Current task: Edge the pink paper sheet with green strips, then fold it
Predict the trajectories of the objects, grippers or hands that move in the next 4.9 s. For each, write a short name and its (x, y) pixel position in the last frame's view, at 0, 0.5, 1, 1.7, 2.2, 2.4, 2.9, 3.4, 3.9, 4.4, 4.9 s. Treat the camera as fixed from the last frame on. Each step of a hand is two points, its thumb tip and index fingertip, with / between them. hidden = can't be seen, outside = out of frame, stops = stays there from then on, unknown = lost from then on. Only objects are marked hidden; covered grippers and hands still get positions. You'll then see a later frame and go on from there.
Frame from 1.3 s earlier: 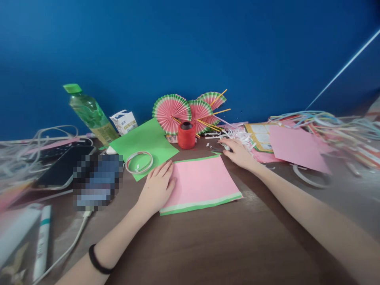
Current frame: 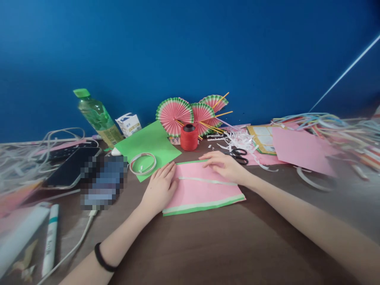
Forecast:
short pale green paper strip: hidden hidden hidden hidden hidden hidden hidden hidden (187, 152) (177, 149) (171, 143)
green paper sheet: (148, 149) (148, 149) (154, 149) (155, 161) (158, 156) (159, 155) (161, 154) (147, 145) stops
left hand: (176, 179)/(178, 166) (162, 169)/(167, 164) (146, 136)/(145, 125) (164, 168)/(159, 172) unknown
right hand: (211, 167)/(203, 170) (206, 179)/(200, 171) (206, 180)/(200, 171) (206, 179)/(200, 171) (205, 180)/(200, 171) (205, 180)/(199, 171) (205, 179)/(199, 170) (205, 179)/(199, 170) (206, 173)/(202, 171) (237, 156)/(229, 151) (243, 155)/(232, 149)

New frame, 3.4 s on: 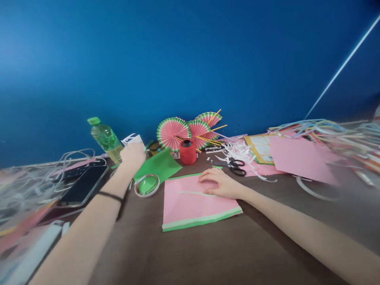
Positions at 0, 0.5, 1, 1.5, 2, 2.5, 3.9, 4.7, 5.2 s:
short pale green paper strip: hidden (186, 168) (176, 165) (171, 159) (160, 155) (180, 163) (193, 175) stops
black-handled scissors: (234, 165) (234, 165) (234, 165) (235, 163) (238, 156) (229, 177) (218, 185) stops
right hand: (205, 193)/(199, 184) (204, 187)/(202, 185) (236, 168)/(228, 163) (241, 166)/(231, 161) (237, 159)/(230, 150) (220, 181)/(214, 178) (213, 192)/(206, 189) stops

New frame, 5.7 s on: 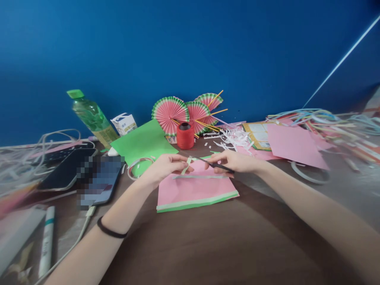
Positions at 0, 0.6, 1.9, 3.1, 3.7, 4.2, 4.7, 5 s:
pink paper sheet with green edges: (195, 185) (195, 185) (199, 205) stops
long pale green paper strip: (199, 177) (199, 177) (198, 193) (197, 166) stops
short pale green paper strip: (188, 165) (183, 177) (174, 168) (173, 170) (172, 171) (172, 170) (172, 170) (167, 170)
black-handled scissors: (216, 165) (239, 158) (242, 152) stops
left hand: (189, 165)/(191, 164) (184, 177)/(181, 182) (176, 168)/(172, 170) (175, 168)/(173, 170) (172, 170)/(171, 170) (171, 170)/(171, 170) (172, 170)/(171, 170) (172, 164)/(171, 166)
right hand: (212, 173)/(206, 171) (231, 164)/(227, 163) (215, 187)/(214, 183) (208, 168)/(210, 167) (206, 169)/(209, 165) stops

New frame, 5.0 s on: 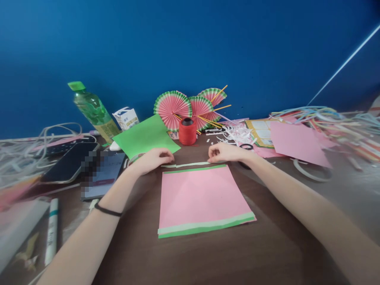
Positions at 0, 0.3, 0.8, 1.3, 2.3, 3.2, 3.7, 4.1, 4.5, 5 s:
thin white tape roll: (138, 162) (138, 162) (144, 165) (149, 149) (169, 139) (191, 147) (191, 148) stops
left hand: (174, 160)/(173, 162) (169, 150)/(170, 150) (157, 158)/(150, 163) (152, 156)/(149, 158) (167, 137)/(168, 143) (191, 155)/(198, 147) (191, 150)/(194, 153) (193, 150)/(193, 157) (190, 150)/(188, 158) (190, 149)/(189, 157)
right hand: (209, 162)/(212, 160) (210, 161)/(212, 160) (210, 160)/(211, 160) (207, 151)/(210, 152) (203, 146)/(200, 142) (200, 145)/(197, 142) (200, 146)/(202, 148) (200, 146)/(202, 147) (200, 151)/(201, 154) (200, 152)/(200, 154)

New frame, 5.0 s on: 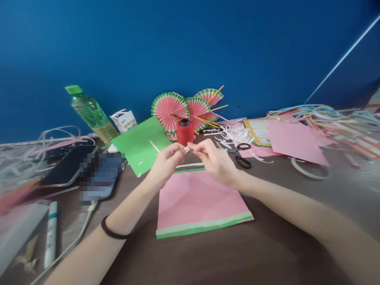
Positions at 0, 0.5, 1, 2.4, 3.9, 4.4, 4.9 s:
short pale green paper strip: hidden hidden hidden (177, 159) (186, 166) stops
thin white tape roll: (184, 151) (184, 152) (180, 153) (139, 165) stops
left hand: (186, 150)/(186, 158) (186, 153)/(187, 157) (181, 152)/(181, 159) (178, 154)/(174, 155) (186, 167)/(186, 169) (173, 159)/(174, 161) (155, 153)/(160, 151)
right hand: (196, 153)/(196, 155) (197, 152)/(197, 153) (197, 154)/(197, 155) (192, 155)/(195, 147) (192, 166)/(190, 151) stops

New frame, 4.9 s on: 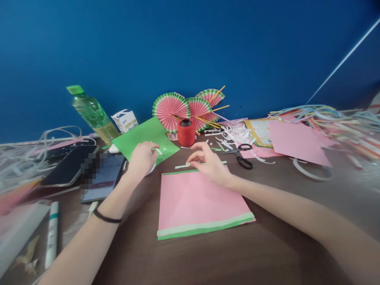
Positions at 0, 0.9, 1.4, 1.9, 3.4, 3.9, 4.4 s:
left hand: (156, 153)/(161, 151) (182, 161)/(182, 163) (185, 163)/(185, 163) (185, 163)/(186, 164) (185, 165)/(188, 166) (187, 163)/(187, 167) (184, 162)/(183, 166)
right hand: (193, 164)/(192, 152) (191, 158)/(195, 159) (191, 158)/(195, 158) (191, 158)/(196, 158) (191, 159)/(195, 159) (191, 159)/(201, 154) (193, 153)/(193, 157)

